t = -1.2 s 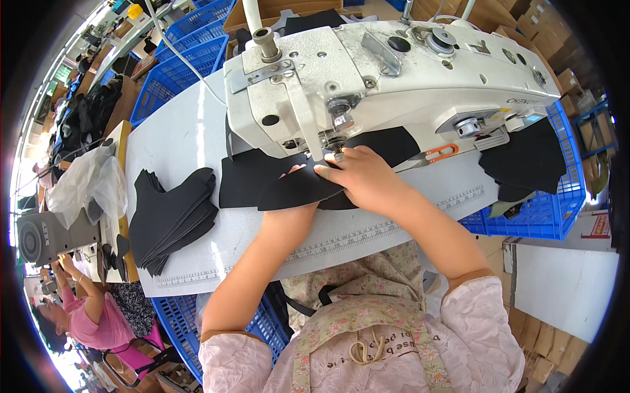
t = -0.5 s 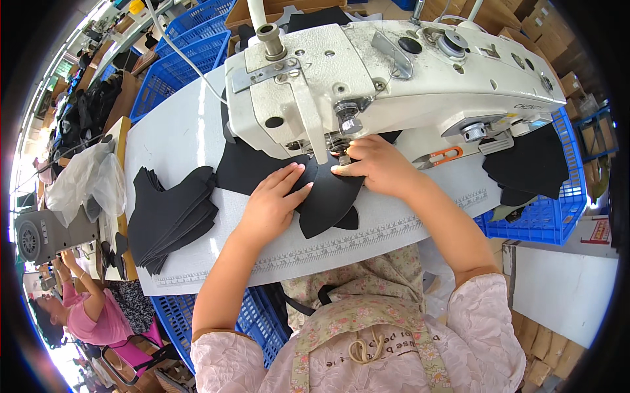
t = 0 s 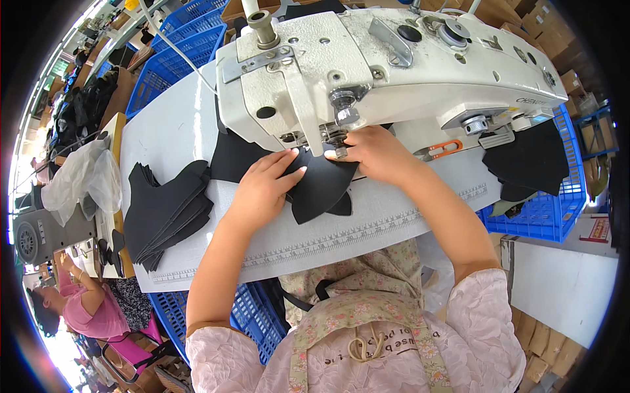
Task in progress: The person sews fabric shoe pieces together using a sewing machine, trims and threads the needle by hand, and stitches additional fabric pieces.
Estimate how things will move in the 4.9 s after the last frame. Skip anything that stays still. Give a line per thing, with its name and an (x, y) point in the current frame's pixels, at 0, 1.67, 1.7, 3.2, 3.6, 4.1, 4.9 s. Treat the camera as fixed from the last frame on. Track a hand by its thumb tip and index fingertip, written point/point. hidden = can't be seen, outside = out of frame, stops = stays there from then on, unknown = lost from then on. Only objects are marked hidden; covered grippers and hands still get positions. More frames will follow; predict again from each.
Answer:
pair of black fabric shoe pieces: (310, 177) (309, 174) (310, 173) (300, 157) (298, 153) (296, 155) hidden
left hand: (279, 188)/(300, 172) (304, 183)/(298, 159) (305, 184)/(300, 161) (289, 177)/(302, 163) (293, 173)/(302, 159) (293, 176)/(305, 158) (292, 173)/(298, 158)
right hand: (356, 158)/(334, 158) (325, 168)/(339, 150) (326, 169)/(335, 150) (341, 159)/(331, 155) stops

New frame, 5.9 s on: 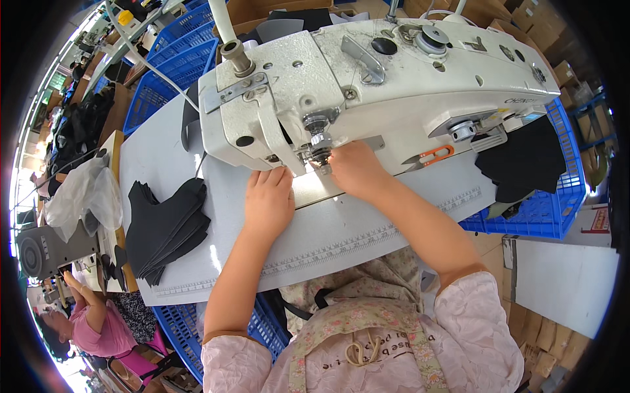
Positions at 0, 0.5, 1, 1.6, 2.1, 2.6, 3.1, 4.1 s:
left hand: (284, 187)/(290, 172) (285, 186)/(288, 170) (280, 173)/(281, 163) (282, 172)/(284, 154) stops
right hand: (331, 172)/(330, 171) (331, 170)/(336, 166) (325, 162)/(319, 157) (327, 181)/(334, 172) (323, 161)/(346, 174) (322, 165)/(347, 176) (322, 164)/(347, 174) (355, 178)/(358, 173)

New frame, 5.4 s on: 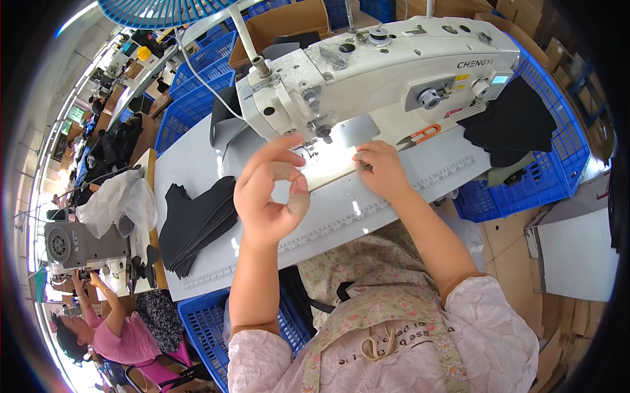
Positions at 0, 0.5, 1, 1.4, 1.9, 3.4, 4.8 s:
orange thread snips: (420, 136) (420, 136) (420, 136) (420, 136) (420, 136) (420, 136) (354, 232)
sewing thread: (298, 173) (299, 157) (300, 147) (308, 167) (306, 158) (312, 165) (320, 201)
left hand: (303, 175)/(294, 178) (323, 220)/(315, 221) (324, 222)/(316, 224) (298, 185)/(294, 184) (297, 135)/(292, 138) (316, 171)/(316, 176) (318, 218)/(326, 225)
right hand: (358, 164)/(357, 160) (332, 180)/(331, 173) (301, 138)/(292, 156) (313, 157)/(313, 176) (308, 168)/(310, 187) (383, 152)/(380, 144) (346, 249)/(369, 235)

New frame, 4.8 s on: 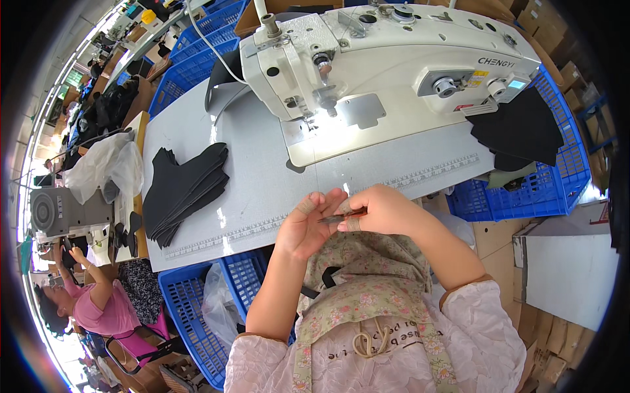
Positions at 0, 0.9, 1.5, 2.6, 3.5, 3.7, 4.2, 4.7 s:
orange thread snips: (349, 214) (354, 218) (419, 146) stops
sewing thread: (316, 177) (317, 176) (317, 178) (317, 121) (316, 120) (316, 120) (308, 132) (312, 128)
left hand: (312, 195)/(320, 203) (314, 197)/(321, 205) (328, 191)/(329, 197) (302, 121)/(299, 117) (309, 120)/(308, 116) (307, 120)/(305, 117) (310, 166)/(308, 164) (305, 133)/(302, 136)
right hand: (339, 231)/(364, 219) (349, 236)/(377, 223) (339, 189)/(332, 184) (326, 121)/(336, 122) (321, 122)/(327, 118) (319, 122)/(327, 118) (310, 157)/(308, 145) (321, 135)/(326, 133)

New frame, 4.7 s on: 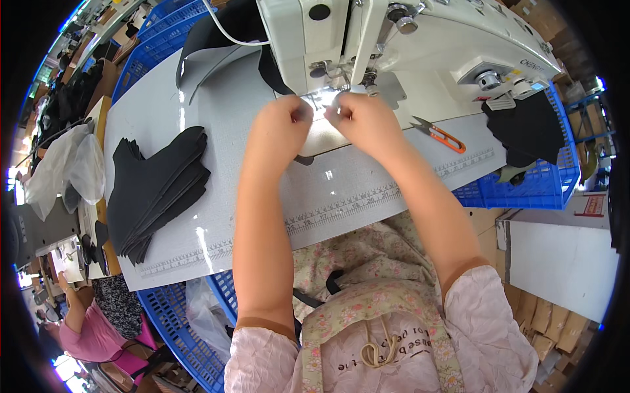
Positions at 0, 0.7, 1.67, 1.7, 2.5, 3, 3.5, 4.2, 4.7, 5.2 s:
sewing thread: (319, 106) (316, 104) (316, 104) (316, 104) (316, 104) (315, 104) (318, 102) (300, 106) (322, 114) (292, 105)
left hand: (310, 113)/(304, 115) (305, 105)/(300, 100) (307, 103)/(300, 93) (307, 104)/(300, 93) (307, 105)/(302, 94) (307, 103)/(302, 92) (312, 106)/(308, 96) (277, 110)/(270, 107) (319, 126)/(311, 127) (270, 106)/(264, 111)
right hand: (329, 116)/(334, 113) (330, 111)/(333, 107) (326, 111)/(330, 107) (326, 112)/(329, 108) (324, 111)/(329, 107) (323, 110)/(330, 109) (322, 103)/(334, 103) (333, 116)/(334, 113) (336, 122)/(331, 118) (350, 103)/(350, 96)

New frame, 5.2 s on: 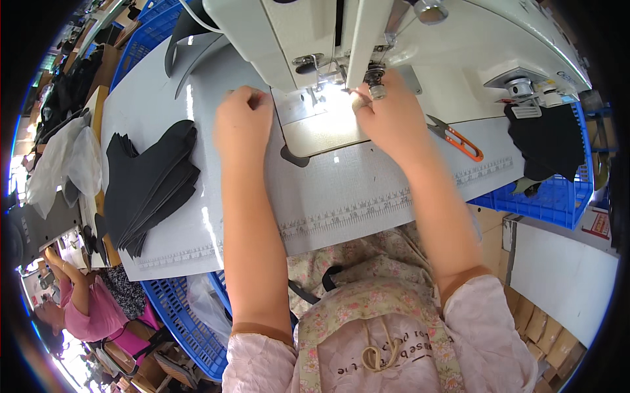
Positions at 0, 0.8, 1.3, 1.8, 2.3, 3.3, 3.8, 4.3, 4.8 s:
pair of black fabric shoe pieces: hidden (259, 81) (261, 61) (261, 64) (261, 59) hidden hidden hidden hidden
black fabric shoe piece: hidden hidden hidden hidden (137, 190) (145, 169) (145, 168) (139, 184) (271, 210)
black fabric shoe piece: hidden hidden hidden hidden hidden (569, 148) (559, 139) (565, 145) (467, 198)
left hand: (265, 97)/(259, 101) (273, 74)/(263, 66) (277, 78)/(262, 77) (279, 79)/(264, 80) (265, 76)/(250, 71) (144, 185)/(136, 169) (140, 197)/(134, 171) (108, 209)/(98, 195) (317, 253)/(323, 231)
right hand: (356, 95)/(356, 87) (332, 104)/(350, 86) (333, 98)/(360, 87) (335, 99)/(363, 85) (338, 96)/(353, 85) (497, 155)/(501, 138) (521, 155)/(527, 138) (559, 157)/(563, 153) (408, 226)/(410, 215)

